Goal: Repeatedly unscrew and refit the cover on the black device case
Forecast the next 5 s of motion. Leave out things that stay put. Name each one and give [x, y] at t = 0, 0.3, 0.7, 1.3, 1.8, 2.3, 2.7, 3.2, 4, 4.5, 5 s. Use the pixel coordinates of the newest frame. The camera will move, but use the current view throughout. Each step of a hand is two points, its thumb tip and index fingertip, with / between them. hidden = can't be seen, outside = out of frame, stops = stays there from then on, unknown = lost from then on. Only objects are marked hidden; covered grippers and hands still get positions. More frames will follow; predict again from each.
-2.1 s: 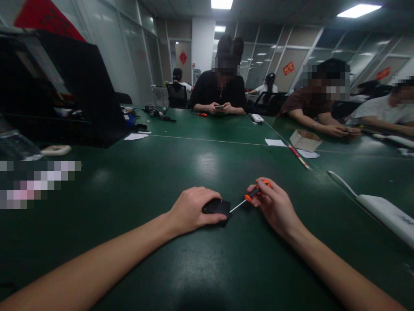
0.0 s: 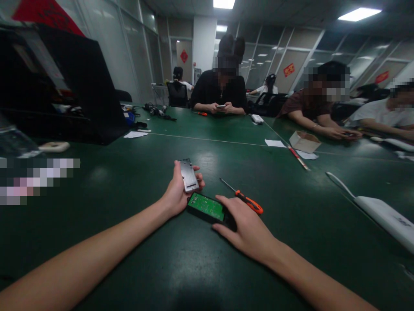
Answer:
black device cover plate: [188, 175] [191, 177] [200, 180] [216, 199] [230, 195] [224, 196] [224, 195] [225, 199] [223, 198] [218, 189] [223, 194]
black device case with green circuit board: [208, 209] [215, 206] [216, 208] [226, 210] [229, 203] [224, 202] [224, 187] [226, 191] [223, 194] [217, 199] [221, 204]
left hand: [178, 160]/[197, 168] [183, 161]/[203, 171] [193, 172]/[213, 182] [226, 212]/[230, 187] [216, 189]/[218, 178] [215, 192]/[214, 182] [219, 199]/[213, 181] [215, 190]/[219, 185] [219, 194]/[217, 184] [211, 177]/[210, 186] [217, 181]/[216, 193]
right hand: [216, 228]/[215, 197] [228, 216]/[224, 195] [226, 221]/[222, 202] [232, 220]/[228, 203] [239, 212]/[240, 196] [238, 209]/[236, 192] [241, 199]/[242, 203] [240, 197]/[243, 205] [240, 199]/[234, 190] [239, 206]/[237, 194] [241, 200]/[232, 194]

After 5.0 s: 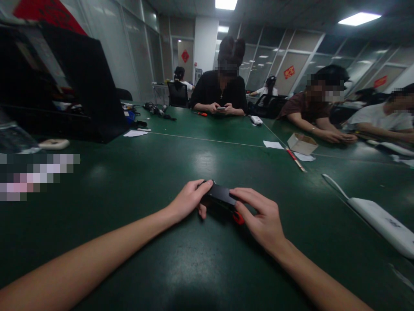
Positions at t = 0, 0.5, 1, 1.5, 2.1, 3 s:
black device cover plate: [221, 194] [219, 193] [219, 193] [216, 192] [215, 195] [212, 186]
black device case with green circuit board: [219, 203] [218, 203] [217, 203] [216, 197] [214, 201] [211, 192]
left hand: [215, 181]/[214, 192] [214, 180]/[212, 191] [213, 179]/[213, 190] [218, 189]/[212, 186] [221, 198]/[215, 180] [211, 177]/[211, 171]
right hand: [238, 200]/[229, 193] [236, 205]/[229, 189] [231, 207]/[229, 189] [231, 199]/[229, 183] [223, 204]/[223, 189] [216, 198]/[218, 190]

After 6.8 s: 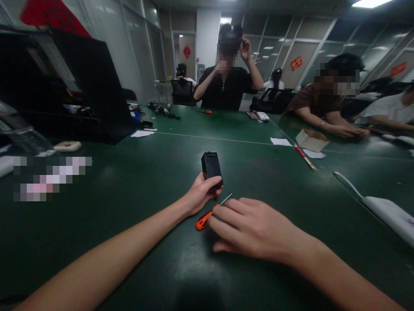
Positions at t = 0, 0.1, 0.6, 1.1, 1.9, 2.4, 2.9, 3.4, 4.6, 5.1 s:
orange and black screwdriver: [212, 213] [213, 211] [243, 203] [256, 189] [247, 186] [237, 203] [240, 197] [237, 204] [236, 200] [238, 200]
black device case with green circuit board: [208, 170] [207, 169] [211, 169] [210, 170] [201, 167] [201, 166] [205, 169] [207, 170] stops
left hand: [223, 178]/[217, 177] [225, 181]/[217, 177] [226, 185]/[224, 180] [226, 186]/[224, 180] [218, 179]/[214, 179] [215, 180]/[208, 179] [215, 184]/[209, 181] [215, 185]/[211, 181] [215, 187]/[211, 185] [220, 182]/[212, 184]
right hand: [215, 244]/[212, 228] [214, 231]/[208, 223] [242, 209]/[233, 197] [267, 200]/[284, 184] [255, 194]/[252, 188] [234, 192]/[222, 195] [242, 201]/[230, 191] [230, 201]/[222, 196] [233, 202]/[224, 186] [231, 199]/[224, 185]

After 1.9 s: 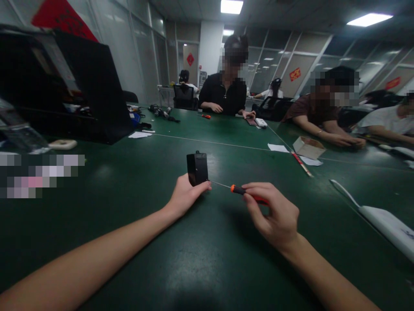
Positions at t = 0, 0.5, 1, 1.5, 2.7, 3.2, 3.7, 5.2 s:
orange and black screwdriver: [239, 190] [230, 207] [233, 201] [230, 208] [229, 204] [230, 204] [234, 206] [230, 200]
black device cover plate: [201, 170] [203, 170] [207, 174] [208, 175] stops
black device case with green circuit board: [195, 169] [195, 168] [199, 172] [201, 172] [202, 173] stops
left hand: [211, 182]/[208, 182] [208, 183]/[201, 182] [208, 187]/[203, 184] [209, 189]/[205, 184] [209, 190]/[204, 189] [213, 186]/[206, 187] [208, 185]/[200, 185] [208, 184]/[199, 184]
right hand: [247, 198]/[244, 192] [227, 196]/[215, 199] [235, 206]/[223, 195] [223, 205]/[215, 200] [226, 206]/[216, 189] [223, 203]/[217, 188] [229, 201]/[217, 191] [224, 200]/[225, 204]

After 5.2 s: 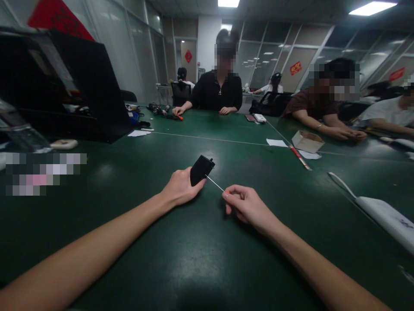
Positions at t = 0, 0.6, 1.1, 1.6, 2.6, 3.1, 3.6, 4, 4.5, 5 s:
orange and black screwdriver: [226, 194] [230, 196] [227, 196] [222, 191] [225, 207] [221, 186] [228, 198] [230, 198] [236, 194] [226, 188]
black device cover plate: [206, 173] [207, 172] [206, 170] [206, 171] [204, 177] [208, 173] [192, 172] [214, 186] [212, 183] [211, 198]
black device case with green circuit board: [200, 171] [201, 170] [200, 168] [199, 169] [197, 171] [202, 171] [185, 167] [210, 179] [209, 180] [213, 203]
left hand: [205, 179]/[197, 180] [206, 180]/[198, 178] [203, 178]/[195, 169] [203, 179]/[195, 171] [202, 182]/[193, 170] [205, 181]/[195, 173] [195, 176]/[189, 166] [217, 194]/[215, 177] [218, 192]/[202, 160] [218, 207]/[212, 194]
right hand: [220, 193]/[221, 198] [222, 196]/[220, 191] [219, 195]/[214, 188] [223, 195]/[216, 186] [224, 199]/[212, 192] [234, 199]/[219, 185] [212, 200]/[226, 207] [213, 199]/[228, 204] [218, 196]/[232, 199] [225, 192]/[226, 197]

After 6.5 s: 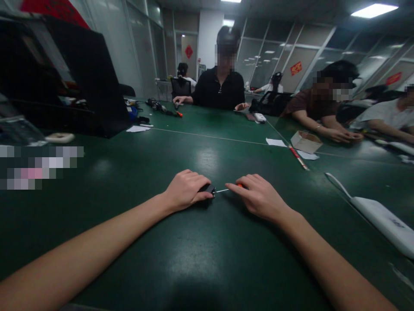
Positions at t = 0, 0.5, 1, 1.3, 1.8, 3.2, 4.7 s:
orange and black screwdriver: [237, 186] [231, 189] [225, 192] [228, 195] hidden [233, 190] hidden
black device cover plate: [206, 189] [207, 191] [206, 194] [207, 194] [214, 198] [202, 174] [205, 168]
black device case with green circuit board: [208, 194] [209, 196] [206, 204] [208, 205] [212, 210] [205, 194] [215, 189]
left hand: [214, 196]/[209, 186] [217, 203]/[211, 187] [207, 203]/[206, 188] [208, 204]/[207, 189] [215, 210]/[216, 191] [202, 169]/[205, 173] [198, 163]/[215, 173]
right hand: [241, 190]/[227, 184] [228, 200]/[217, 192] [230, 197]/[224, 189] [233, 198]/[228, 193] [227, 200]/[219, 192] [231, 192]/[231, 188] [218, 196]/[223, 181]

